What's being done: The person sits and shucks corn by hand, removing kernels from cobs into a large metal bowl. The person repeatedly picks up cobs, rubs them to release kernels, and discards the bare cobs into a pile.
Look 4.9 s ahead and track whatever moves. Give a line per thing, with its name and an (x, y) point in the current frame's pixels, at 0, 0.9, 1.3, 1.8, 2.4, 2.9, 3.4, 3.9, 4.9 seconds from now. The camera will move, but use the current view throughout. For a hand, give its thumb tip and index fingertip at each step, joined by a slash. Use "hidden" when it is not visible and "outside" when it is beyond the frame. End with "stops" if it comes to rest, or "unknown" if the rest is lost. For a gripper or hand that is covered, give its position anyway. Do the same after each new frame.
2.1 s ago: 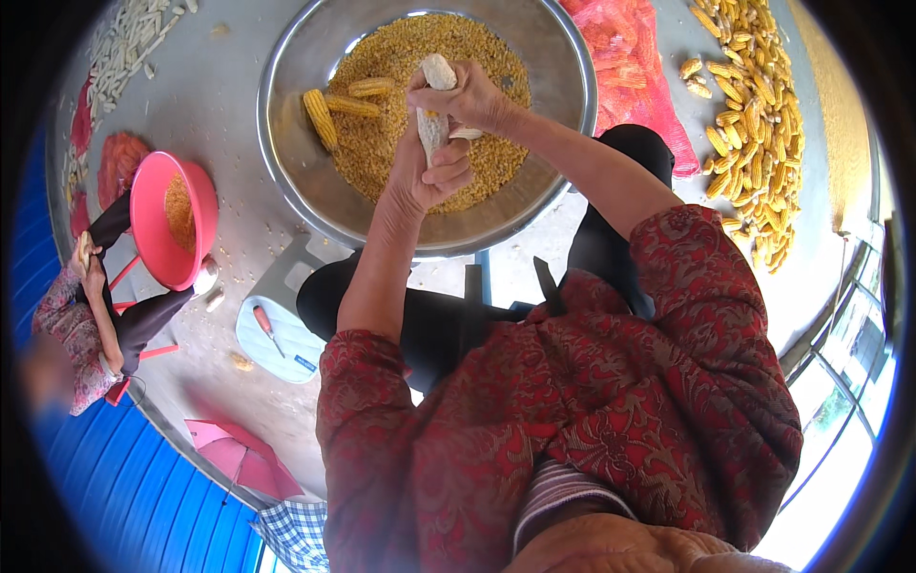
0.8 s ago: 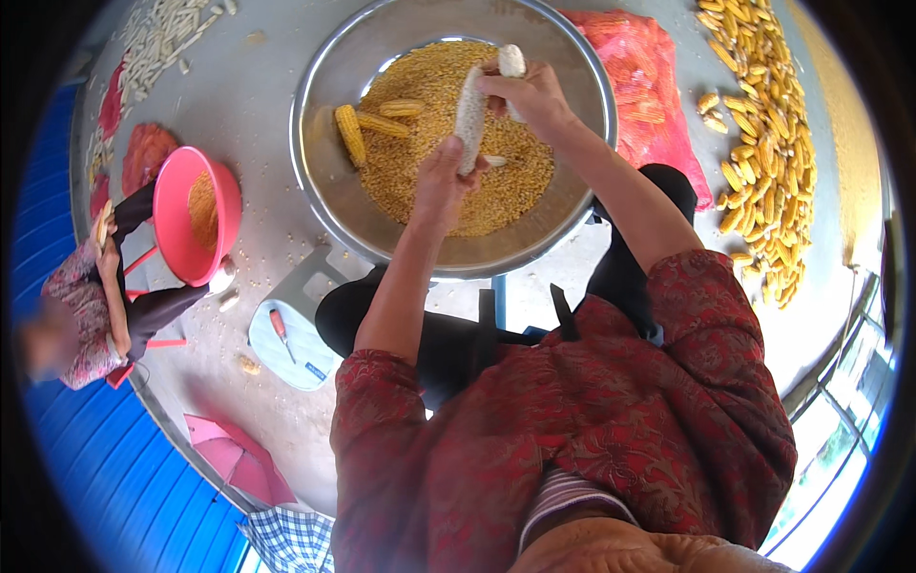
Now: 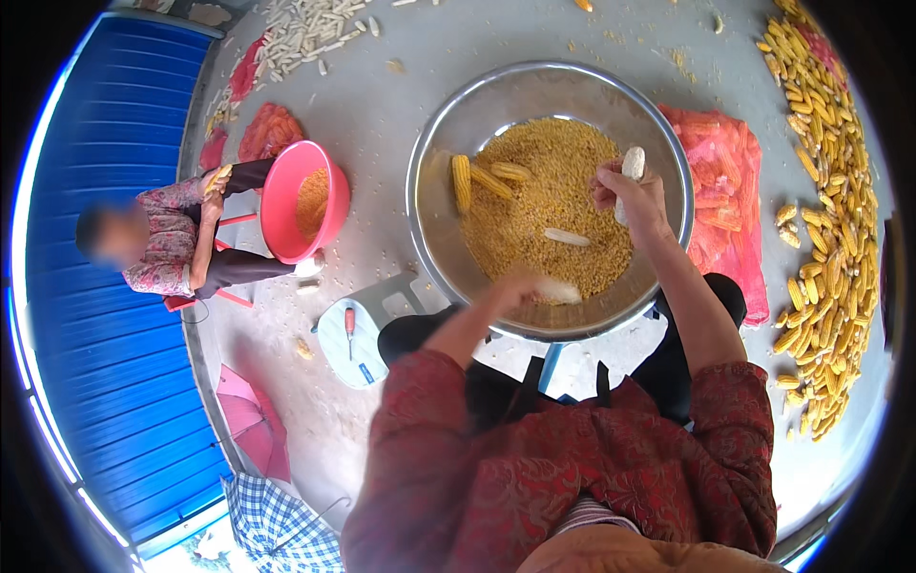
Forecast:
bare white corn cob: (630, 180) (644, 185) (643, 181) (630, 169) (559, 205) (583, 207) (593, 198) (588, 187) (574, 207)
yellow ear of corn: (510, 172) (519, 165) (541, 183) (598, 177) (547, 232) (547, 230) (554, 228) (563, 222) (560, 229)
left hand: (539, 278)/(540, 281) (513, 180)/(517, 165) (543, 188)/(547, 196) (596, 207)/(593, 188) (570, 251)/(568, 241) (569, 247)/(572, 247) (569, 247)/(573, 244) (581, 246)/(575, 228) (572, 251)/(568, 226)
right hand: (602, 165)/(600, 171) (621, 186)/(619, 190) (620, 179)/(616, 179) (601, 174)/(596, 155) (540, 212)/(552, 203) (550, 204)/(554, 204) (563, 188)/(561, 192) (561, 189)/(571, 194) (551, 208)/(568, 216)

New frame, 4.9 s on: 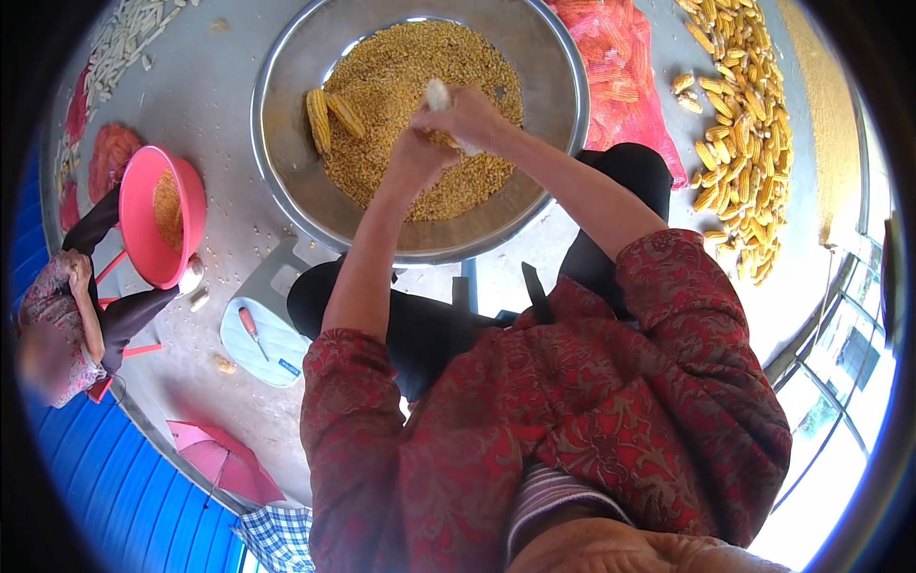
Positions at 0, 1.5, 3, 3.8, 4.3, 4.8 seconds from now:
bare white corn cob: (445, 109) (467, 96) (469, 72) (449, 85) (462, 86) (457, 89)
yellow ear of corn: (438, 138) (438, 114) (442, 119) (438, 131) (440, 121) (439, 121)
left hand: (455, 159)/(442, 133) (464, 139)/(447, 104) (468, 146)/(464, 143) (468, 154)/(460, 150) (468, 148)/(451, 131) (463, 148)/(445, 134)
right hand: (417, 117)/(439, 121) (428, 81)/(426, 84) (434, 83)/(443, 89) (416, 97)/(442, 99) (425, 86)/(440, 96) (426, 90)/(439, 100)

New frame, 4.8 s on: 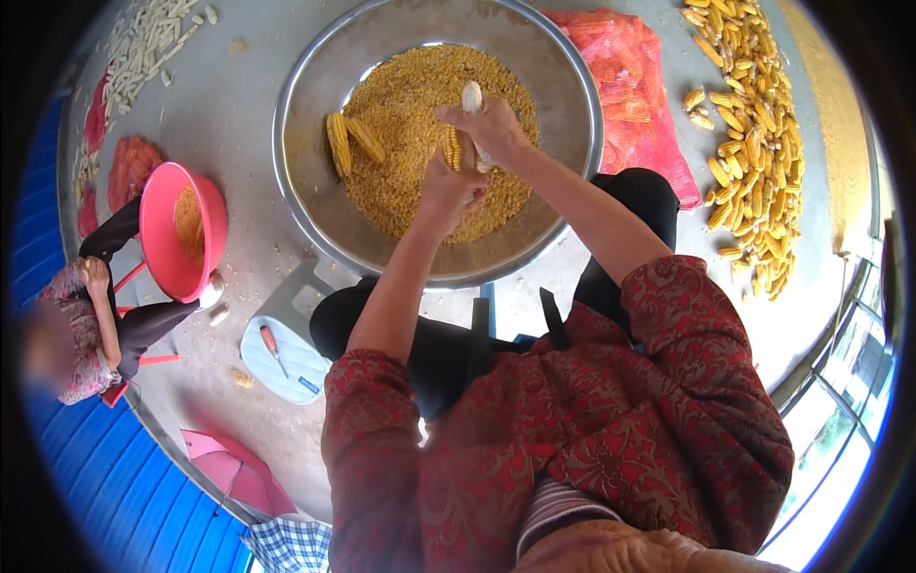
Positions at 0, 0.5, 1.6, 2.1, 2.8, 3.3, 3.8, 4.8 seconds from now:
bare white corn cob: (475, 117) (498, 107) (501, 120) (501, 132) (483, 123) (483, 118) (484, 123) (469, 145)
yellow ear of corn: (458, 149) (462, 144) (476, 156) (457, 153) (446, 150) (449, 144) (443, 153) (448, 155)
left hand: (482, 175)/(464, 162) (487, 173)/(478, 161) (477, 179)/(465, 148) (482, 186)/(485, 166) (458, 154)/(470, 152) (466, 141)/(472, 152) (402, 126)/(468, 140) (415, 131)/(451, 138)
right hand: (445, 119)/(458, 128) (466, 86)/(459, 100) (476, 86)/(481, 109) (470, 129)/(443, 120) (453, 120)/(425, 112) (452, 116)/(439, 115) (451, 120)/(430, 108) (438, 153)/(432, 123)

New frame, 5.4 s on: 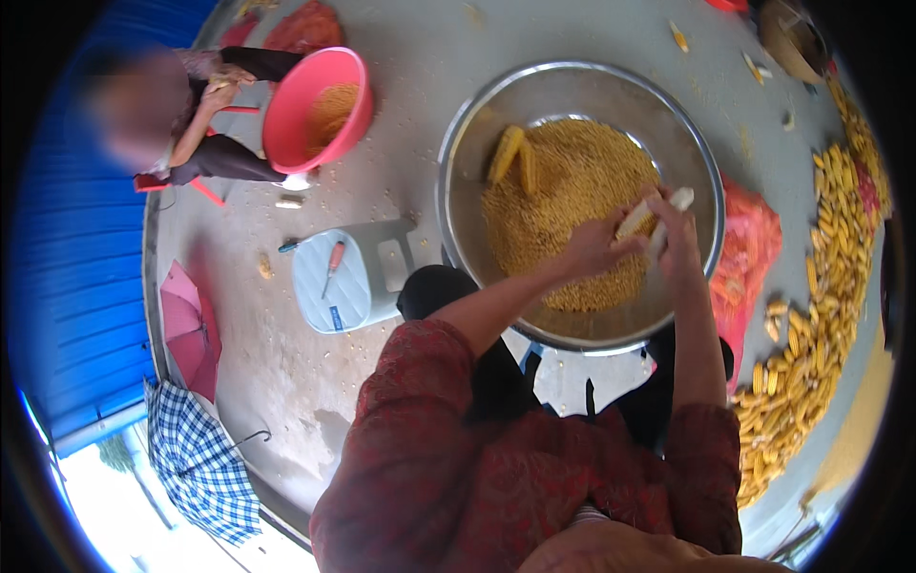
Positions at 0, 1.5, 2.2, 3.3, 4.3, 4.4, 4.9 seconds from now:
bare white corn cob: (668, 219) (660, 221) (662, 231) (624, 238) (655, 238) (644, 237) (637, 241)
yellow ear of corn: (634, 223) (624, 229) (614, 237) (600, 259) (617, 244) (612, 247) (607, 249)
left hand: (641, 238)/(627, 211) (621, 211)/(625, 234) (623, 257)/(624, 245) (585, 270)/(582, 258) (623, 268)/(623, 256) (617, 272)/(618, 260) (597, 271)/(593, 259)
right hand: (649, 196)/(644, 186) (646, 199)/(636, 184) (635, 223)/(629, 213) (604, 232)/(610, 248) (627, 223)/(627, 220) (618, 230)/(620, 225) (625, 212)/(622, 225)

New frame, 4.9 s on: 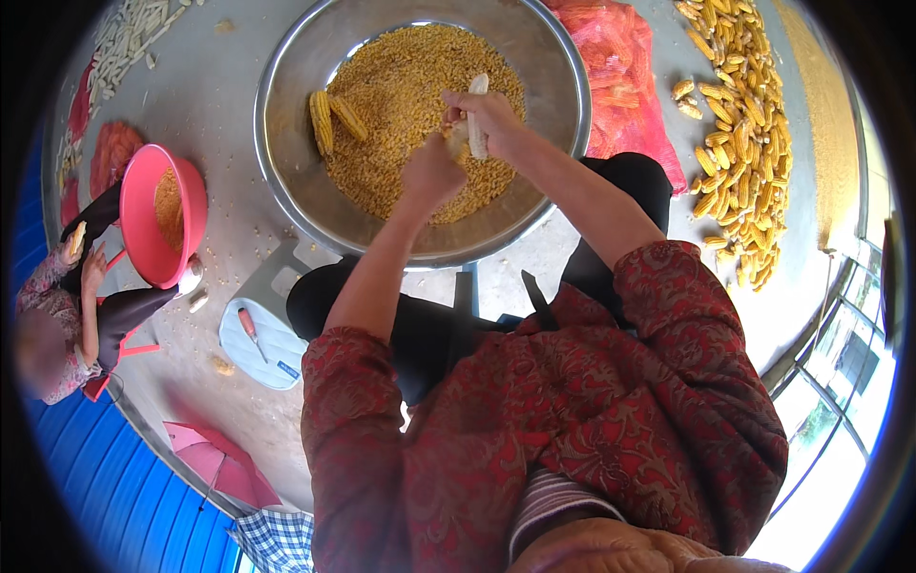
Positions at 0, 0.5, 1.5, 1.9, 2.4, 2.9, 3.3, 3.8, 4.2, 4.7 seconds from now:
bare white corn cob: (477, 115) (487, 114) (488, 111) (490, 100) (487, 110) (469, 91) (464, 94) (491, 90) (500, 92) (490, 91)
yellow ear of corn: (454, 142) (462, 144) (465, 141) (453, 123) (465, 136) (462, 137) (454, 139) (450, 141) (450, 122) (456, 135)
left hand: (461, 167)/(449, 159) (464, 172)/(450, 159) (482, 173)/(477, 164) (467, 156)/(458, 143) (469, 160)/(457, 150) (467, 155)/(454, 146) (481, 162)/(482, 157) (470, 165)/(479, 158) (441, 111)/(454, 119) (444, 108)/(473, 135)
right hand: (446, 96)/(451, 110) (454, 90)/(469, 108) (457, 82)/(470, 105) (461, 73)/(455, 88) (458, 83)/(467, 99) (440, 96)/(458, 110) (443, 94)/(457, 97) (454, 86)/(449, 87) (465, 91)/(461, 89) (454, 89)/(451, 93)

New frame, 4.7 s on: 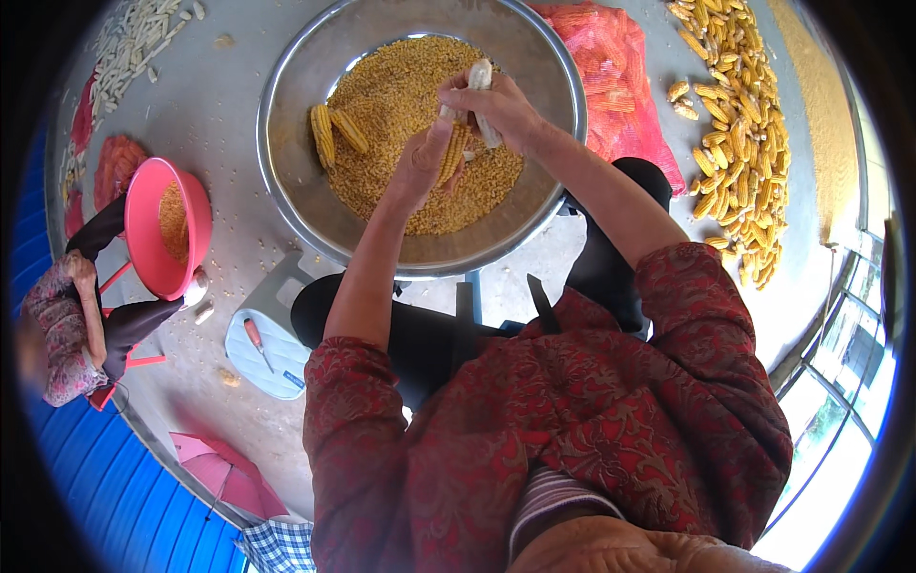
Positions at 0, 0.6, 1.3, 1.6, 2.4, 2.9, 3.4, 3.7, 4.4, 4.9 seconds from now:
bare white corn cob: (482, 100) (478, 100) (482, 109) (483, 104) (464, 113) (478, 99) (472, 99) (489, 81) (475, 95) (480, 89)
yellow ear of corn: (451, 145) (456, 153) (455, 154) (455, 152) (443, 158) (451, 141) (447, 143) (451, 115) (443, 126) (450, 133)
left hand: (438, 118)/(468, 144) (426, 111)/(476, 135) (432, 112)/(468, 130) (442, 114)/(467, 148) (415, 127)/(439, 138) (443, 120)/(458, 142) (417, 112)/(447, 139) (395, 113)/(445, 137) (409, 113)/(440, 143) (422, 114)/(447, 143)
right hand: (447, 100)/(445, 104) (441, 111)/(443, 113) (442, 110)/(440, 113) (442, 104)/(448, 107) (423, 128)/(428, 123) (442, 90)/(438, 96) (431, 101)/(434, 105) (451, 73)/(447, 74) (440, 85)/(440, 86) (442, 90)/(442, 90)

